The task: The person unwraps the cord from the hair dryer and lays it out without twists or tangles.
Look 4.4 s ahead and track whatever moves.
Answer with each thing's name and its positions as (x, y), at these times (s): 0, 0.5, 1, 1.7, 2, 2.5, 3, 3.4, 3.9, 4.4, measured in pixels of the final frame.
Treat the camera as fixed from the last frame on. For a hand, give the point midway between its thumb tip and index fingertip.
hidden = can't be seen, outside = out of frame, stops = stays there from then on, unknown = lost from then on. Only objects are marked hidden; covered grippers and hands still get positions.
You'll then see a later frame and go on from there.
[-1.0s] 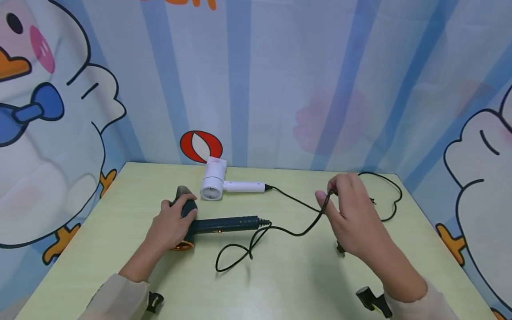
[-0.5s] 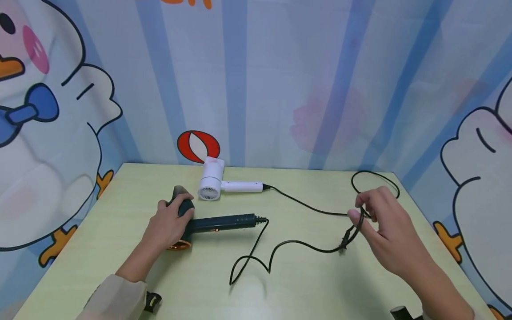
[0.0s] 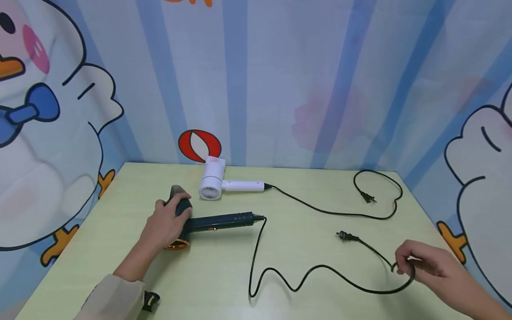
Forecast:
dark green hair dryer: (198, 223) (196, 224) (196, 224) (193, 228) (192, 229) (189, 231) (189, 230) (189, 230) (189, 229) (176, 228)
black power cord of the dark green hair dryer: (328, 268) (346, 284) (372, 286) (377, 274) (367, 270) (350, 266) (346, 266) (342, 266) (349, 274) (368, 285)
left hand: (194, 199) (192, 199) (192, 200) (192, 202) (193, 203) (191, 205) (192, 204) (192, 203) (191, 203) (179, 202)
right hand: (386, 255) (392, 279) (409, 279) (393, 256) (377, 247) (352, 236) (357, 246) (352, 264) (359, 267) (388, 268)

